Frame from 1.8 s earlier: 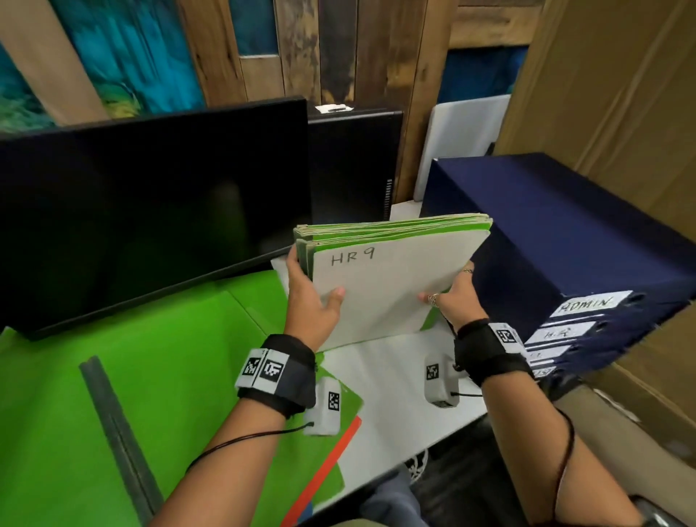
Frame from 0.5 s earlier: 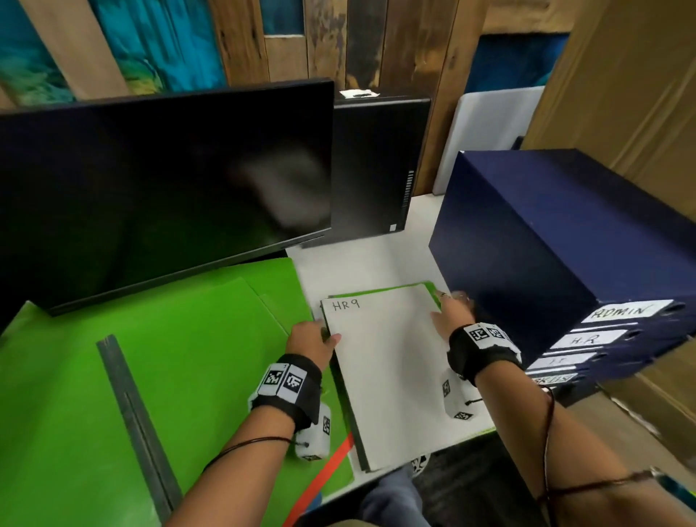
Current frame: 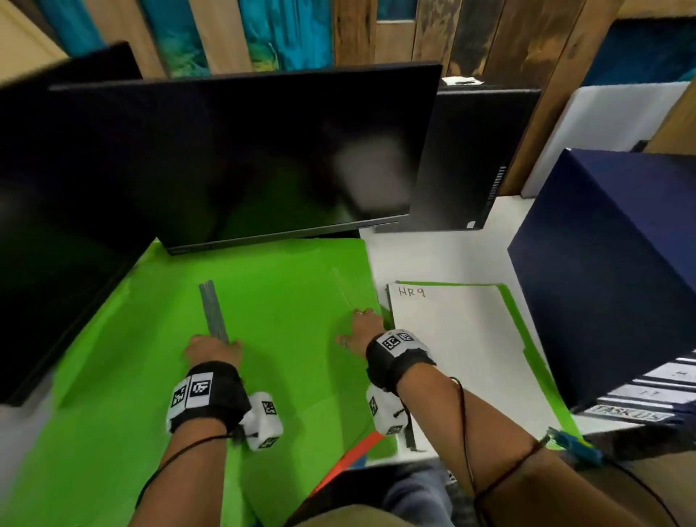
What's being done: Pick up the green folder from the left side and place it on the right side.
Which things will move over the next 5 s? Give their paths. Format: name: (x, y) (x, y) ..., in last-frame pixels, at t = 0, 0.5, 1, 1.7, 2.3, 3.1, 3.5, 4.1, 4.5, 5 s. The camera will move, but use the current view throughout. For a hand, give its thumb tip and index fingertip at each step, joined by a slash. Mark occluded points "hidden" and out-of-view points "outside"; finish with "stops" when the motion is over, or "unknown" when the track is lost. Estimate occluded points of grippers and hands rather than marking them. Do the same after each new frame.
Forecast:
green folder with grey spine: (266, 364) (265, 344) (291, 288) (366, 245) (454, 336) (471, 335) stops
green folder with grey spine: hidden hidden hidden (186, 347) (186, 347) (293, 337) (290, 330) (269, 297) (294, 225) (378, 250)
left hand: (242, 347)/(215, 353) (232, 331)/(225, 336) (272, 270)/(244, 273) (340, 258)/(311, 216) (409, 336)/(384, 318) (321, 285)/(324, 270) (312, 319)/(311, 276) (301, 279)/(296, 220) (306, 187)/(297, 154) (332, 172)/(303, 163)
right hand: (337, 332)/(361, 312) (345, 302)/(368, 297) (366, 282)/(389, 279) (403, 258)/(421, 246) (470, 336)/(546, 318) (326, 312)/(355, 300) (317, 309)/(336, 304) (304, 271)/(321, 255) (318, 249)/(371, 204) (430, 227)/(473, 199)

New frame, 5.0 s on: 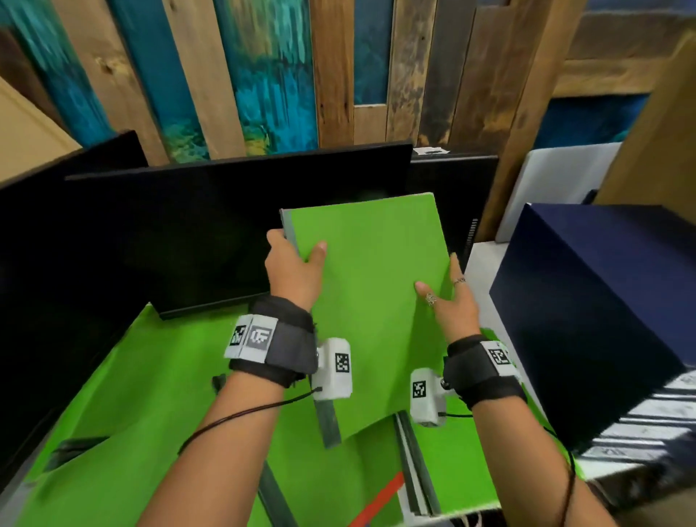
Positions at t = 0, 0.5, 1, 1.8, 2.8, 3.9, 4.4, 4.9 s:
green folder with grey spine: (370, 310) (449, 391) (375, 355) stops
green folder with grey spine: (294, 478) (294, 478) (294, 435) (259, 432) (328, 339) (467, 380) stops
green folder with grey spine: (76, 448) (76, 448) (76, 448) (76, 448) (76, 448) (166, 446) (228, 399) (263, 425)
left hand: (324, 240)/(298, 233) (390, 376)/(363, 370) (271, 385)/(229, 355) (293, 334)/(275, 314) (277, 203)/(258, 168) (307, 405)/(261, 370) (322, 411)/(330, 382) (300, 452)/(236, 392)
right hand: (416, 282)/(453, 254) (469, 358)/(491, 328) (360, 393)/(364, 355) (352, 406)/(368, 358) (382, 287)/(382, 282) (385, 418)/(404, 365) (378, 387)/(396, 361) (324, 367)/(343, 347)

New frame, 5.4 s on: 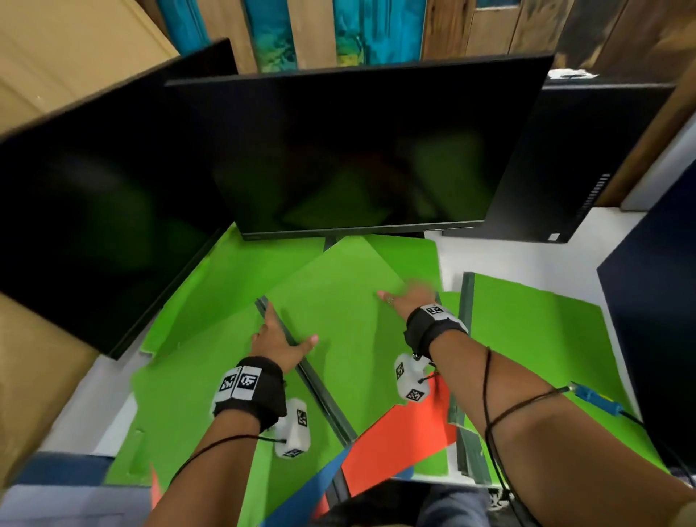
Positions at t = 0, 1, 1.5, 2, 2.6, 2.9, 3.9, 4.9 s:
green folder with grey spine: (315, 359) (368, 282) (553, 254) (557, 366) (552, 377) (542, 373) (637, 256) (556, 350)
left hand: (317, 335)/(265, 303) (364, 241)/(256, 175) (469, 225)/(453, 214) (483, 307)/(443, 285) (478, 317)/(426, 305) (474, 315)/(435, 312) (486, 275)/(468, 216) (474, 316)/(456, 317)
right hand: (378, 291)/(410, 280) (490, 239)/(469, 237) (554, 219)/(579, 226) (577, 342)/(623, 364) (556, 334)/(616, 363) (556, 329)/(594, 363) (623, 284)/(680, 245) (595, 326)/(609, 316)

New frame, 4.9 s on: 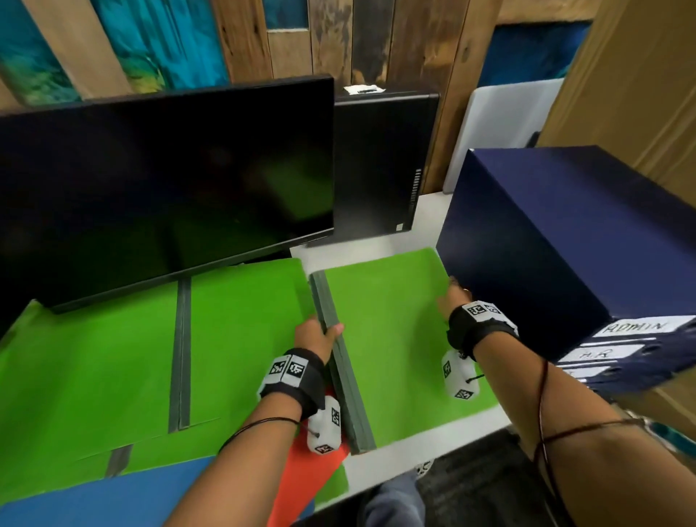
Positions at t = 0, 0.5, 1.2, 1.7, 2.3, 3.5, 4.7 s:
green folder with grey spine: (183, 353) (178, 345) (156, 406) (157, 402) (197, 325) (389, 348) (387, 350)
green folder with black scribble: hidden hidden hidden hidden (0, 423) (0, 423) (142, 421)
left hand: (343, 323)/(329, 328) (223, 344)/(211, 305) (196, 428)/(130, 399) (176, 366)/(103, 376) (234, 320)/(217, 285) (358, 340)/(333, 328) (205, 402)/(126, 408)
right hand: (438, 299)/(447, 288) (323, 320)/(318, 317) (266, 331)/(293, 325) (300, 295)/(285, 298) (324, 256)/(344, 242) (415, 348)/(467, 308) (283, 324)/(307, 331)

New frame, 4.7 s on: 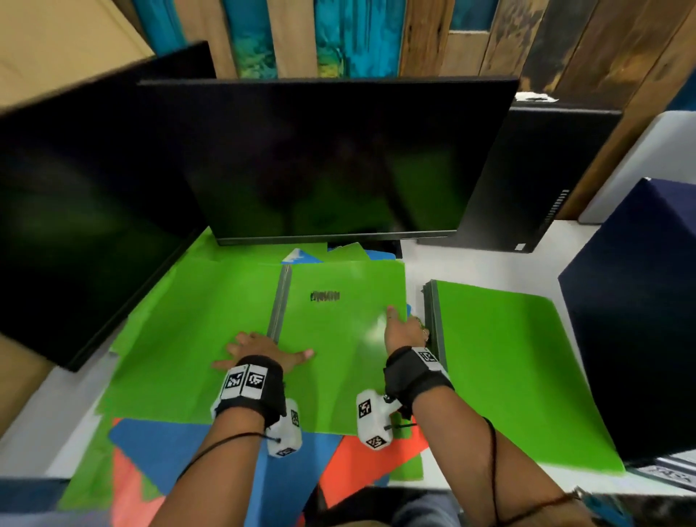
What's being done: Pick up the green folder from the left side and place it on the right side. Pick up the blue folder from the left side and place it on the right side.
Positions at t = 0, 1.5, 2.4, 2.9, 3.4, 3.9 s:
green folder with black scribble: (294, 342) (488, 344) (507, 355) stops
blue ADMIN folder: (272, 478) (272, 478) (298, 364) (288, 364) (296, 347) (292, 256)
left hand: (313, 351)/(251, 334) (438, 338)/(410, 312) (262, 317)/(246, 305) (224, 316)/(217, 323) (243, 238)/(216, 223) (323, 245)/(279, 229)
right hand: (391, 306)/(408, 321) (518, 343)/(561, 330) (408, 328)/(407, 317) (329, 413)/(347, 338) (326, 365)/(330, 324) (340, 312)/(332, 287)

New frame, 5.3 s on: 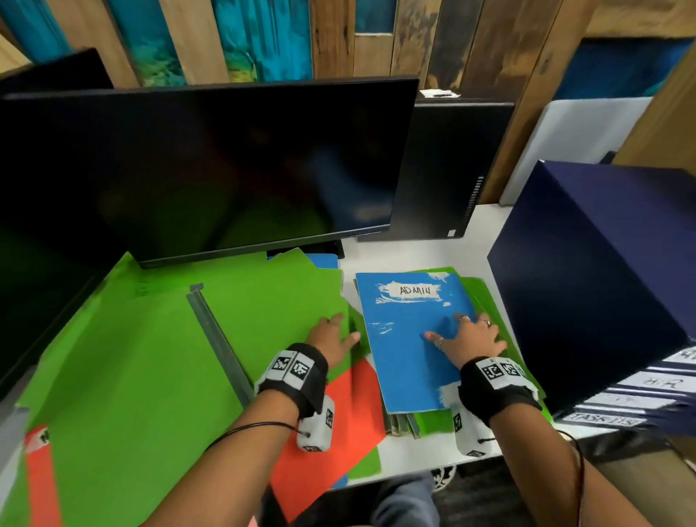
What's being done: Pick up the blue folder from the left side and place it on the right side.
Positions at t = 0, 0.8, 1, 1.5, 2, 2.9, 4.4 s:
blue ADMIN folder: (419, 337) (404, 334) (402, 341) stops
green folder with grey spine: (217, 353) (217, 353) (217, 353) (220, 389) (228, 381) (314, 261) (431, 343)
left hand: (357, 334)/(340, 311) (391, 383)/(388, 336) (305, 343)/(297, 313) (242, 397)/(188, 352) (222, 354)/(147, 361) (302, 310)/(296, 260) (391, 338)/(360, 305)
right hand: (425, 334)/(456, 317) (407, 354)/(418, 346) (358, 332)/(364, 326) (302, 348)/(329, 324) (322, 294)/(336, 305) (404, 231)/(392, 229) (473, 345)/(504, 324)

